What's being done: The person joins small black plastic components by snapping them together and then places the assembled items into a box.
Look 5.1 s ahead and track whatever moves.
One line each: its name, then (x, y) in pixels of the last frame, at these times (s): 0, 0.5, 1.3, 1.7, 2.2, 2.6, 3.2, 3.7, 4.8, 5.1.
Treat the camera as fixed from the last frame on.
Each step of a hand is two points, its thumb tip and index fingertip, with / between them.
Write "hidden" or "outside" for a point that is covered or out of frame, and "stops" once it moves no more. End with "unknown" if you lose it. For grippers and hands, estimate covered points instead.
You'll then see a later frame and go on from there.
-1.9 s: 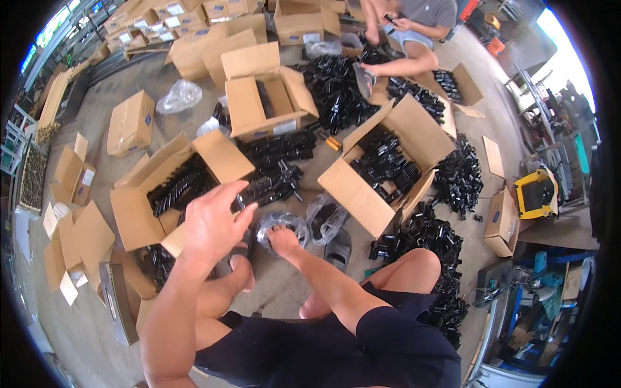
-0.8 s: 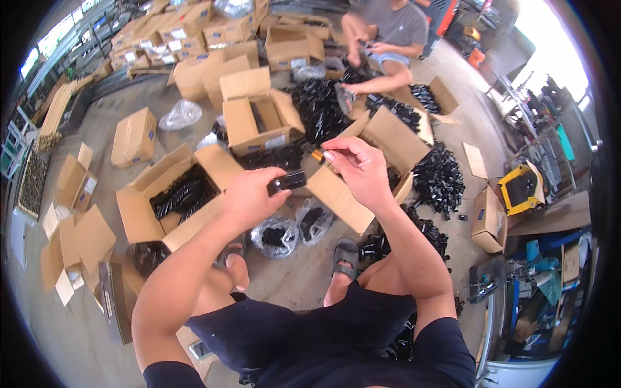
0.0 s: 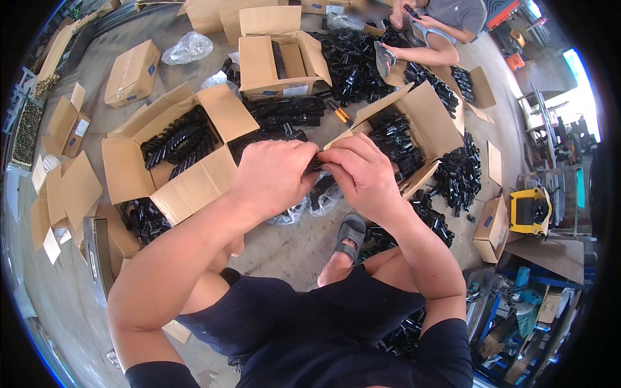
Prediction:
black pipe joint assembly: (314, 162) (310, 163) (310, 168) (314, 160) (328, 152) (333, 153) (293, 145) (249, 165) (294, 174) (296, 189)
small black bolt: hidden hidden hidden hidden hidden hidden hidden hidden (319, 179) (339, 173)
left hand: (307, 178)/(309, 158) (304, 177)/(303, 156) (304, 182)/(309, 160) (304, 178)/(307, 151) (324, 167)/(324, 143) (327, 168)/(325, 149) (283, 140)/(279, 127) (233, 164)/(230, 166) (288, 168)/(284, 170) (289, 180)/(284, 181)
right hand: (331, 165)/(328, 155) (331, 168)/(324, 156) (325, 171)/(325, 163) (336, 169)/(337, 141) (345, 158)/(342, 136) (346, 156)/(342, 136) (344, 130)/(335, 122) (326, 181)/(335, 179) (326, 180)/(326, 178) (339, 176)/(338, 169)

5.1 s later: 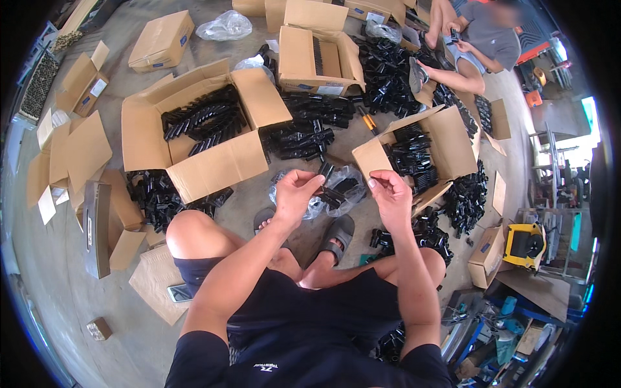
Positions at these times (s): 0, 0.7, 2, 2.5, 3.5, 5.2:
black pipe joint assembly: (326, 186) (332, 182) (328, 179) (324, 178) stops
small black bolt: (371, 178) (339, 177) (331, 179) (329, 177) (326, 172) hidden
right hand: (371, 181)/(370, 174) (343, 182)/(341, 174) (333, 180)/(329, 180) (331, 179)/(329, 180) (326, 177)/(325, 178) (329, 178)/(331, 178)

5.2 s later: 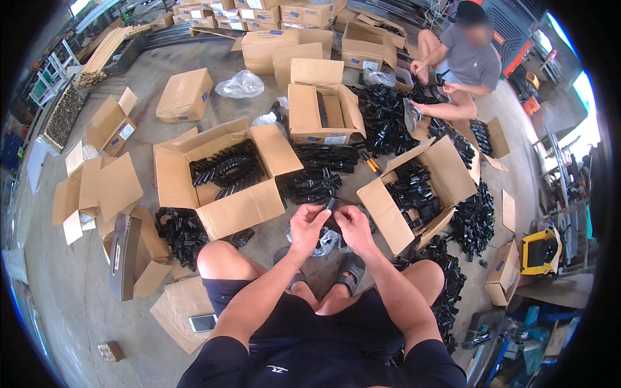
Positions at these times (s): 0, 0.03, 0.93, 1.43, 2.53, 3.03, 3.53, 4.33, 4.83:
black pipe joint assembly: (331, 212) (331, 212) (331, 213) (329, 211) (452, 263) hidden hidden hidden hidden
black pipe joint half: hidden hidden hidden hidden hidden hidden hidden (206, 176) (303, 224)
left hand: (327, 212)/(324, 209) (327, 212)/(324, 209) (325, 211)/(322, 208) (325, 212)/(322, 209) (346, 228)/(347, 229) (322, 218)/(321, 219) (220, 186)/(214, 187) (209, 159)/(209, 162) (301, 201)/(310, 215)
right hand: (336, 214)/(338, 215) (336, 214)/(338, 214) (335, 215)/(338, 216) (334, 214)/(336, 215) (455, 270)/(457, 269) (417, 233)/(419, 228) (354, 264)/(355, 255) (346, 221)/(349, 223) (334, 209)/(339, 207)

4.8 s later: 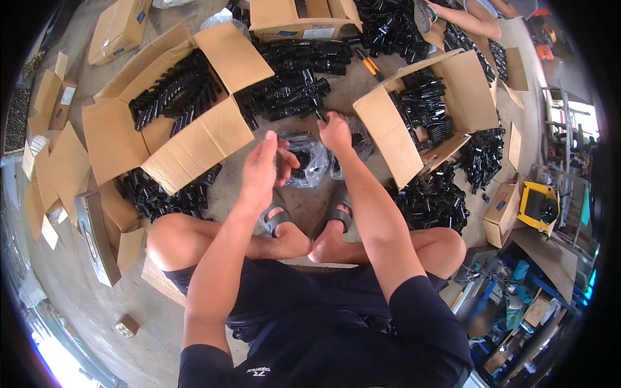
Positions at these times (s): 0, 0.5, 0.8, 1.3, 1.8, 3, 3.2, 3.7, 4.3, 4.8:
black pipe joint half: (278, 163) (288, 131) (322, 115) (342, 147) (349, 167) (301, 107) (301, 113) (312, 127) (319, 152) (315, 143)
black pipe joint half: (320, 114) (321, 122) (333, 129) (335, 184) (342, 206) (303, 107) (300, 114) (307, 138) (319, 171) (319, 169)
small black nut: hidden hidden hidden hidden hidden hidden hidden (347, 139) (325, 152) hidden
left hand: (271, 132)/(287, 147) (280, 110)/(287, 112) (307, 119)/(316, 114) (326, 153)/(337, 142) (340, 178)/(345, 164) (303, 117)/(295, 105) (303, 124)/(293, 110) (308, 141)/(301, 123) (320, 160)/(314, 142) (313, 158)/(308, 140)
right hand: (321, 124)/(327, 120) (333, 132)/(336, 127) (341, 126)/(347, 106) (356, 154)/(361, 128) (358, 171)/(358, 148) (302, 163)/(303, 159) (305, 164)/(305, 158) (355, 142)/(350, 134) (336, 157)/(333, 149) (326, 154)/(318, 140)

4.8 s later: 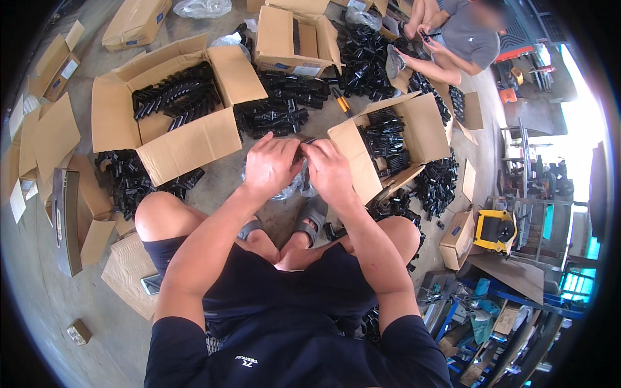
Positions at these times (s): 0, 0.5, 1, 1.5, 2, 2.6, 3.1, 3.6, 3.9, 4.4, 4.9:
black pipe joint half: (302, 147) (308, 145) (313, 144) (280, 126) (277, 131) (316, 138) (327, 144) (332, 151) (318, 136) (318, 151) (328, 141)
black pipe joint half: (309, 159) (309, 159) (308, 162) (284, 145) (280, 148) (324, 150) (332, 160) (337, 169) (321, 154) (325, 157) (329, 161)
small black bolt: hidden hidden hidden hidden hidden hidden hidden hidden hidden (363, 140) (338, 142)
left hand: (298, 160)/(297, 144) (306, 157)/(306, 140) (305, 153)/(307, 140) (269, 127)/(268, 125) (266, 130)/(266, 130) (307, 128)/(305, 127) (319, 137)/(315, 138) (323, 143)/(319, 141) (309, 134)/(303, 131) (318, 139)/(316, 134) (321, 142)/(318, 135)
right hand: (310, 157)/(305, 144) (317, 151)/(314, 135) (315, 147)/(313, 136) (315, 152)/(316, 152) (305, 180)/(304, 173) (304, 178)/(305, 177) (298, 178)/(300, 172) (296, 173)/(297, 173) (298, 163)/(299, 164) (364, 147)/(362, 140) (340, 147)/(338, 142)

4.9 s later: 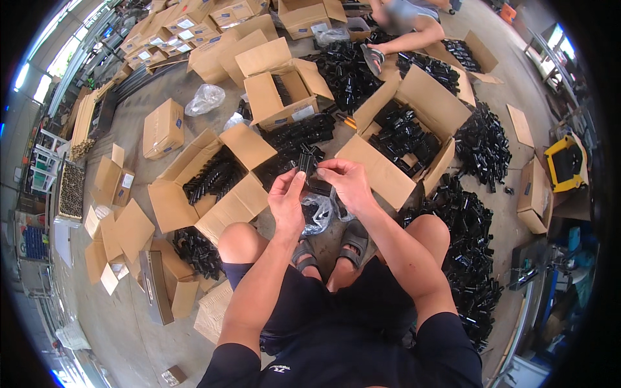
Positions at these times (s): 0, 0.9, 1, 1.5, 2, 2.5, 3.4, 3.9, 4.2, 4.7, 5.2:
right hand: (319, 170)/(319, 167) (318, 177)/(317, 176) (318, 176)/(318, 179) (318, 177)/(317, 178) (319, 178)/(319, 178) stops

